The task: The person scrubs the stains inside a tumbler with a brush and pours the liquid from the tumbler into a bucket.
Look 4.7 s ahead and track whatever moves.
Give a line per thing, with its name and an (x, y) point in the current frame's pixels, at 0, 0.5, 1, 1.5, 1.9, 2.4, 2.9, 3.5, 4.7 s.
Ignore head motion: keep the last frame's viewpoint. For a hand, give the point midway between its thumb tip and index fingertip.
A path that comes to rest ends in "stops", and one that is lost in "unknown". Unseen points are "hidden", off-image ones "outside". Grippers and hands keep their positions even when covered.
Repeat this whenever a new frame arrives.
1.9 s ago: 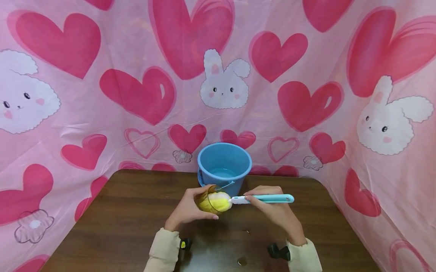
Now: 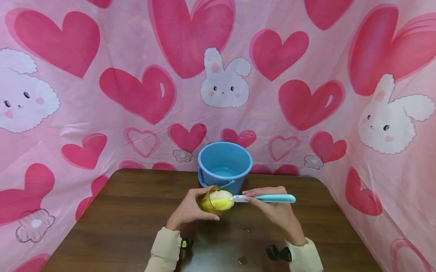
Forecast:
amber glass tumbler: (212, 201) (215, 202) (213, 197) (212, 196) (209, 198) (208, 199) (208, 194) (205, 189) (200, 177)
yellow sponge brush with teal handle: (250, 199) (254, 198) (259, 192) (251, 193) (261, 189) (257, 190) (251, 191) (285, 184) (272, 211)
left hand: (218, 203) (222, 204) (219, 199) (216, 196) (214, 196) (212, 194) (211, 192) (208, 190) (201, 176)
right hand: (248, 200) (252, 199) (259, 189) (251, 189) (265, 185) (261, 185) (253, 187) (297, 179) (280, 221)

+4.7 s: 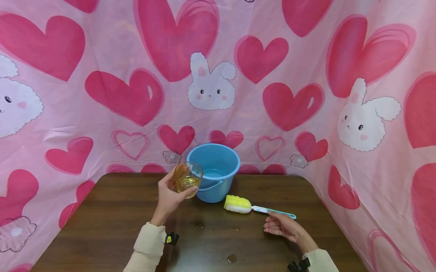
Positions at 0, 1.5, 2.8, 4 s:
amber glass tumbler: (187, 178) (207, 154) (203, 155) (200, 155)
left hand: (189, 177) (213, 152) (209, 155) (203, 156)
right hand: (267, 219) (228, 181) stops

